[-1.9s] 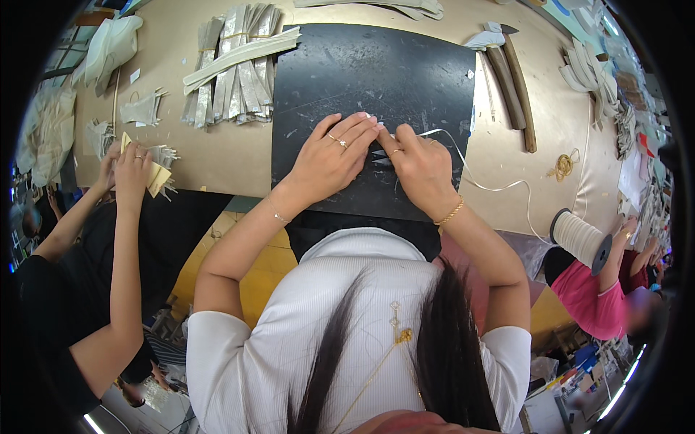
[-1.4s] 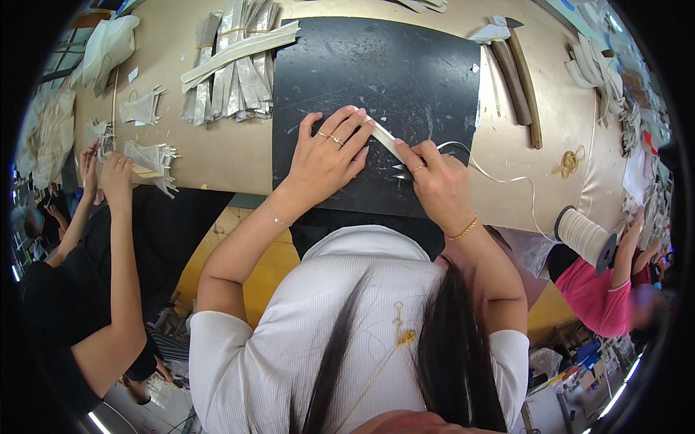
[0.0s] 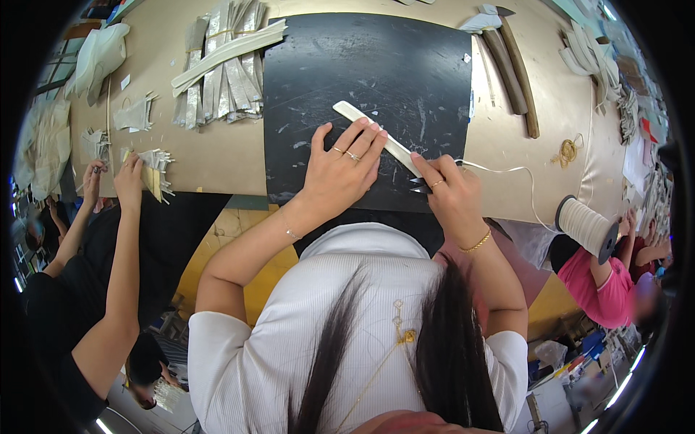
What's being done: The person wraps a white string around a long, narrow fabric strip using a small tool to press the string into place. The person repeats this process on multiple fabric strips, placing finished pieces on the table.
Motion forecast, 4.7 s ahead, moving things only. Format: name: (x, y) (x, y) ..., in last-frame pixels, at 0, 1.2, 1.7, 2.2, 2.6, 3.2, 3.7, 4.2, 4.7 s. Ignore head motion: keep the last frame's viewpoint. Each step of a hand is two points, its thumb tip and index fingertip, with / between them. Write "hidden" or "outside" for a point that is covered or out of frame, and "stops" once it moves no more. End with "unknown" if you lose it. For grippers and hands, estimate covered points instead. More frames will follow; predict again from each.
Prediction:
cream fabric strip: (395, 149) (391, 146) (397, 153) (393, 149) (390, 150) (379, 161) (409, 173) (410, 177) (404, 174)
purple thread snips: (419, 186) hidden (438, 219) (436, 219) (435, 220) (441, 214) (446, 209) (438, 198) (430, 195)
white string: (500, 170) (500, 172) (507, 181) (507, 181) (507, 181) (507, 186) (505, 178) (501, 182) (499, 181)
left hand: (371, 162)/(383, 136) (394, 190)/(408, 160) (394, 190)/(409, 162) (394, 192)/(412, 170) (402, 203)/(420, 181) (403, 182)/(407, 168) (408, 176)/(402, 167) (409, 177)/(402, 171) (404, 173)/(397, 169)
right hand: (427, 174)/(415, 154) (426, 186)/(416, 164) (445, 207)/(437, 186) (443, 211)/(436, 189) (442, 211)/(436, 190) (441, 222)/(451, 203) (450, 197)/(434, 173) (438, 189)/(422, 166) (429, 184)/(416, 164)

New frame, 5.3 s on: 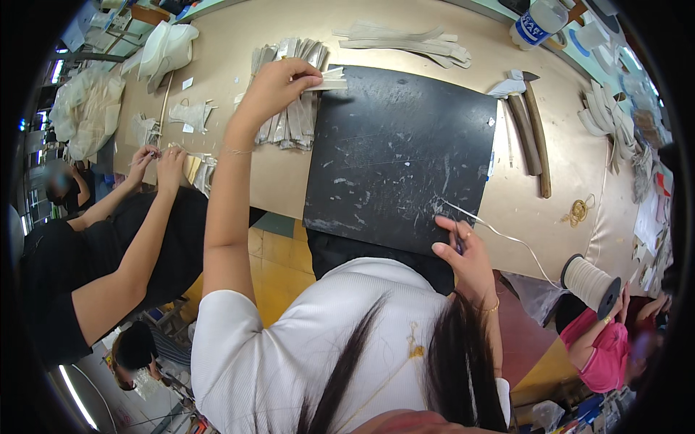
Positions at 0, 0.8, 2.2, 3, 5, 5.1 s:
cream fabric strip: hidden hidden (418, 177) (409, 176) (454, 181) (454, 181)
cream fabric strip: hidden (399, 37) (424, 167) (419, 139) (416, 116) (416, 116)
purple thread snips: (457, 241) (466, 220) (442, 232) (403, 211) hidden (560, 141)
white string: (500, 233) (524, 249) (526, 267) (505, 251) (529, 245) (455, 221)
left hand: (316, 78)/(315, 73) (368, 40)/(362, 37) (390, 163)/(386, 157) (384, 141)/(375, 139) (452, 212)/(446, 217) (383, 195)/(381, 201)
right hand: (434, 243)/(435, 222) (465, 223)/(466, 213) (422, 238)/(422, 232) (416, 213)/(414, 205) (390, 153)/(393, 137) (518, 108)/(516, 98)

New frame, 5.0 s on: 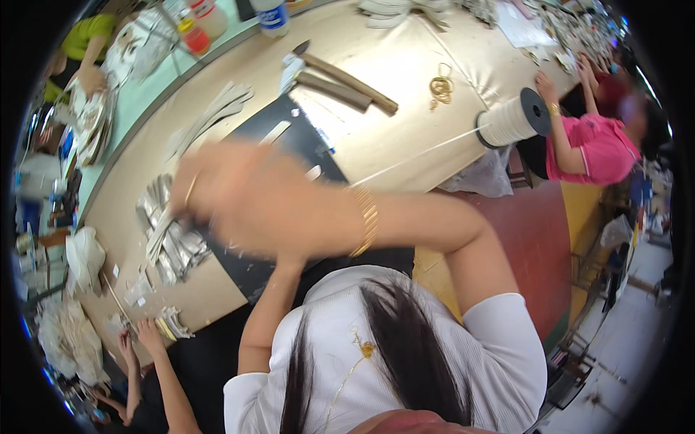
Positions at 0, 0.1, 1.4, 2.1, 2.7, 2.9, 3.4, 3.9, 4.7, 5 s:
cream fabric strip: (313, 174) (313, 174) (285, 198) (263, 220) (265, 219) (266, 219) (266, 219) (267, 219) (288, 203) (288, 204)
purple thread snips: hidden (271, 89) hidden hidden (266, 199) (266, 200) (267, 200) (267, 199) (296, 181) (297, 181)
white string: (413, 156) (338, 200) hidden (350, 141) (348, 142) (348, 143) (348, 143) (349, 143) (356, 139) (358, 138)
left hand: (332, 196)/(335, 202) (278, 231)/(283, 235) (297, 230)/(271, 208) (294, 242)/(264, 227) (294, 243)/(260, 228) (294, 243)/(257, 230) (294, 243)/(257, 230) (295, 243)/(258, 229) (292, 242)/(251, 226) (293, 241)/(252, 224)
right hand: (198, 219)/(189, 210) (214, 120)/(218, 110) unknown

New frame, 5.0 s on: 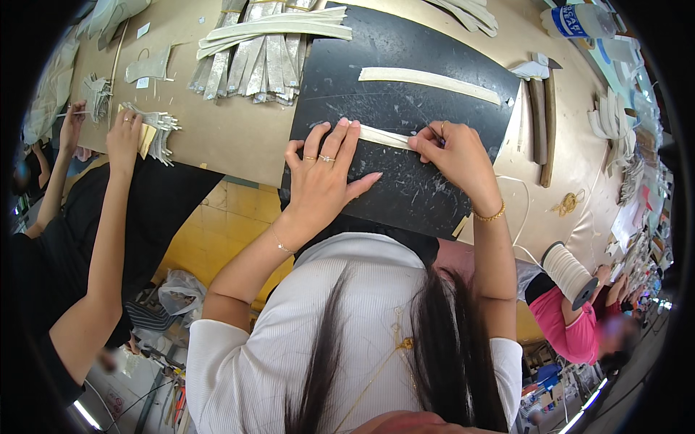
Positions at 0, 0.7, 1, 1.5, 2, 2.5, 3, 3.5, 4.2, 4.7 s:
purple thread snips: (438, 141) (436, 138) (435, 137) (429, 135) (434, 132) (481, 149) (474, 150) (472, 150) (479, 156) (498, 157)
white string: (523, 187) (522, 186) (523, 186) (525, 187) (527, 188) (530, 204) (530, 203) (529, 202) (532, 205) (534, 210)
left hand: (370, 176)/(355, 126) (377, 183)/(378, 136) (387, 192)/(392, 140) (388, 194)/(393, 140) (386, 180)/(404, 158) (392, 173)/(412, 141) (398, 172)/(421, 144) (419, 182)/(439, 151) (432, 183)/(453, 158) (431, 183)/(453, 155)
right hand: (412, 138)/(423, 147) (410, 137)/(420, 144) (412, 136)/(423, 146) (411, 136)/(424, 143) (416, 138)/(434, 143) (457, 149)/(469, 156) (454, 148)/(467, 154) (454, 148)/(467, 153) (466, 156)/(476, 156) (480, 157)/(489, 161)

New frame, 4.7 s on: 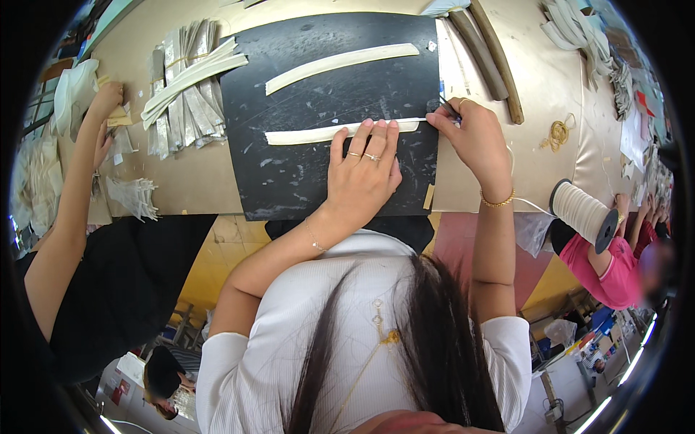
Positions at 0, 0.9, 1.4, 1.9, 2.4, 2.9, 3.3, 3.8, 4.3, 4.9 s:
cream fabric strip: (343, 132) (336, 141) (412, 126) (308, 163) (312, 160) (313, 160) (313, 159) (384, 154) (359, 152) (344, 142)
purple thread snips: (451, 110) (443, 109) (444, 127) (420, 126) (404, 139) (399, 137) (398, 136) (419, 128) (426, 115) (378, 96)
white string: (510, 154) (511, 157) (513, 158) (500, 175) (491, 171) (490, 171) (491, 171) (497, 178) (405, 103) (336, 88)
left hand: (388, 162)/(395, 126) (401, 157)/(412, 125) (384, 146)/(401, 136) (366, 121)/(388, 111) (369, 120)/(390, 111) (369, 119)/(391, 111) (368, 116)/(388, 112) (372, 149)/(384, 129) (359, 125)/(373, 103) (314, 129)/(312, 104)
right hand: (430, 117)/(444, 118) (429, 114)/(442, 114) (431, 125)/(435, 116) (417, 125)/(412, 106) (408, 142)/(400, 108) (412, 142)/(400, 106) (411, 139)/(401, 106) (410, 127)/(410, 103) (418, 116)/(425, 107) (362, 98)/(372, 95)

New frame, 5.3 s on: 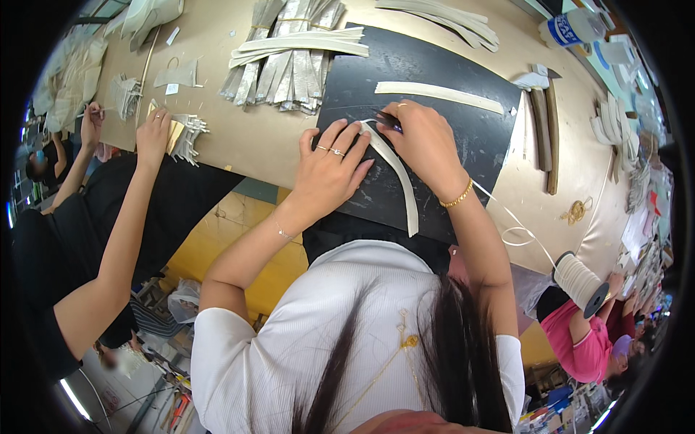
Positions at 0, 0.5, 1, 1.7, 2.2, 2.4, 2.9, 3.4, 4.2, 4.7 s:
cream fabric strip: (400, 170) (380, 149) (376, 141) (373, 141) (380, 152) (397, 172) (395, 170) (394, 170) (375, 159) (379, 163)
purple thread snips: (389, 122) (383, 161) (378, 164) (377, 164) (384, 168) (404, 189) (401, 196) (400, 195) (383, 182) (392, 190)
white string: (494, 201) (488, 196) (486, 195) (487, 196) (490, 199) (498, 212) (495, 222) (495, 223) (490, 207) (489, 208)
left hand: (365, 163)/(366, 135) (360, 160)/(367, 134) (357, 160)/(368, 130) (353, 154)/(360, 121) (353, 159)/(372, 137) (356, 161)/(373, 138) (362, 169)/(378, 143) (368, 187)/(389, 160) (354, 192)/(368, 161) (358, 194)/(368, 162)
right hand: (384, 127)/(387, 118) (398, 164)/(376, 136) (391, 162)/(377, 136) (388, 162)/(378, 136) (394, 167)/(384, 142) (409, 183)/(400, 161) (410, 191)/(402, 169) (409, 192)/(401, 170) (397, 177)/(384, 157) (404, 183)/(385, 164)

